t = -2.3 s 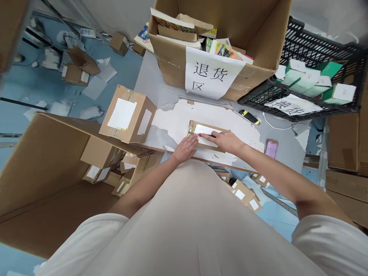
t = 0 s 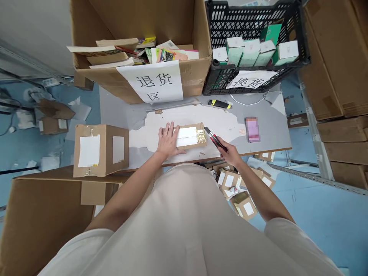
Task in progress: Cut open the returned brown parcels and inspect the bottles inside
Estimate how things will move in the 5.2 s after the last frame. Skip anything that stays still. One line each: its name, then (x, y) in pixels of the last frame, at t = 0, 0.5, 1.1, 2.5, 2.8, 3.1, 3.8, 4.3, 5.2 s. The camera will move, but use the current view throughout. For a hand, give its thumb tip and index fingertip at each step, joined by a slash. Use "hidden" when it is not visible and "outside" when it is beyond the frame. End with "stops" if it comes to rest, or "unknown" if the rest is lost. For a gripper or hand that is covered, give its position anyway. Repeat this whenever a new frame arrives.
red and black utility knife: (216, 140) (215, 144) (216, 154) (204, 150) (208, 124) (212, 133) (212, 138) (217, 146) (210, 137)
left hand: (186, 150)/(179, 127) (187, 148)/(179, 125) (187, 148)/(178, 125) (168, 124)/(168, 119) (168, 144)/(158, 138) (176, 144)/(174, 127) (186, 148)/(175, 127) stops
right hand: (217, 148)/(216, 137) (220, 150)/(214, 139) (218, 159)/(215, 147) (203, 149)/(203, 148) (207, 125)/(206, 125) (210, 137)/(211, 130) (214, 146)/(210, 136) (222, 154)/(217, 142) (212, 145)/(211, 132)

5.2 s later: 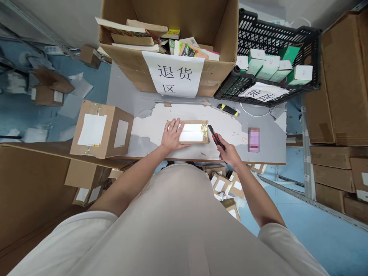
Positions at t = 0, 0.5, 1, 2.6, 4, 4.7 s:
red and black utility knife: (217, 140) (218, 147) (221, 138) (213, 130) (223, 140) (221, 141)
left hand: (190, 145)/(183, 123) (190, 146)/(183, 123) (184, 148)/(171, 123) (173, 138)/(170, 133) (173, 144)/(178, 140) (195, 143)/(188, 120)
right hand: (217, 147)/(218, 134) (220, 155)/(216, 141) (219, 142)/(220, 135) (212, 136)/(212, 129) (235, 143)/(224, 136) (223, 148)/(221, 134)

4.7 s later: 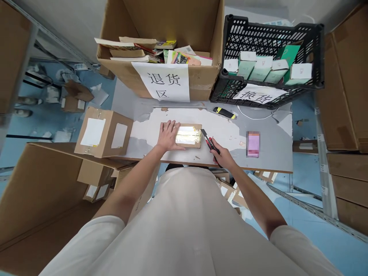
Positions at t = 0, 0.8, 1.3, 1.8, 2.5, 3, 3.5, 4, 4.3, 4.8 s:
small brown cardboard parcel: (183, 136) (181, 136) (181, 136) (180, 128) (178, 136) (176, 132) stops
red and black utility knife: (210, 144) (195, 144) (184, 156) (176, 161) (166, 167) (177, 140) (181, 150) (180, 148) (184, 150) (178, 146)
left hand: (185, 146)/(179, 123) (186, 146)/(179, 123) (186, 149)/(180, 124) (184, 137)/(171, 119) (173, 127)/(171, 113) (159, 133)/(157, 131) (174, 145)/(173, 123) stops
right hand: (212, 151)/(211, 138) (211, 155)/(209, 142) (206, 163)/(208, 149) unknown

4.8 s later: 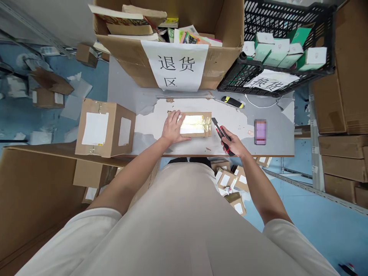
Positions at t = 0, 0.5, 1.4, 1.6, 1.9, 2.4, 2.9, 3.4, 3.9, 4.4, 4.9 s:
red and black utility knife: (223, 136) (223, 145) (220, 147) stops
right hand: (221, 137)/(222, 126) (222, 148)/(220, 136) (208, 128)/(212, 113) (195, 119)/(194, 112) (198, 101)/(201, 98) (205, 139)/(201, 137) (201, 131)/(199, 132) (206, 131)/(205, 128) (216, 126)/(214, 128) (202, 124)/(201, 118) (209, 126)/(206, 116)

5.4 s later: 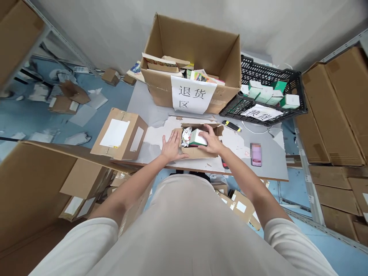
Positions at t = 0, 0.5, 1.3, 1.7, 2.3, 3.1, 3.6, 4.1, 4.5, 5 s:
small brown cardboard parcel: (199, 140) (196, 130) (199, 121) stops
green and white product box: (198, 138) (218, 129) (201, 151) (204, 151) (204, 155) (205, 155) (206, 155) (204, 154) (204, 152) (206, 155)
cream white bottle: hidden hidden hidden hidden hidden hidden (208, 151) (203, 152) (205, 150) (223, 140)
left hand: (188, 154)/(180, 133) (190, 143)/(183, 124) (199, 161)/(197, 140) (204, 161)/(202, 141) (204, 163)/(203, 143) (198, 161)/(207, 145) (204, 154)/(207, 146) (205, 161)/(205, 142) (207, 160)/(205, 140) (210, 165)/(201, 135)
right hand: (198, 147)/(198, 136) (222, 140)/(221, 125) (201, 160)/(200, 148) (203, 159)/(205, 147) (204, 161)/(207, 149) (206, 159)/(204, 146) (213, 159)/(212, 154) (202, 154)/(207, 149) (203, 154)/(208, 146) (235, 133)/(236, 120)

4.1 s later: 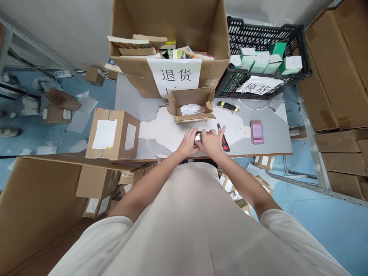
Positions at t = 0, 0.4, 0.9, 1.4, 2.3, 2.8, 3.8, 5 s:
green and white product box: (199, 140) (200, 138) (201, 141) (196, 152) (196, 152) (196, 152) (200, 142) (200, 142)
cream white bottle: (198, 138) (199, 136) (211, 121) (197, 106) (205, 103) (207, 106) (216, 127) (200, 139)
left hand: (202, 147)/(199, 128) (203, 146)/(199, 126) (206, 150)/(192, 121) (181, 141)/(194, 126) (188, 137)/(190, 122) (179, 134)/(198, 129) (205, 151)/(198, 127) (203, 150)/(194, 133)
right hand: (198, 141)/(202, 135) (199, 141)/(202, 132) (222, 111)/(222, 96) (215, 58)/(200, 43) (217, 64)/(212, 55) (235, 80)/(217, 56) (226, 121)/(230, 107) (202, 147)/(202, 137)

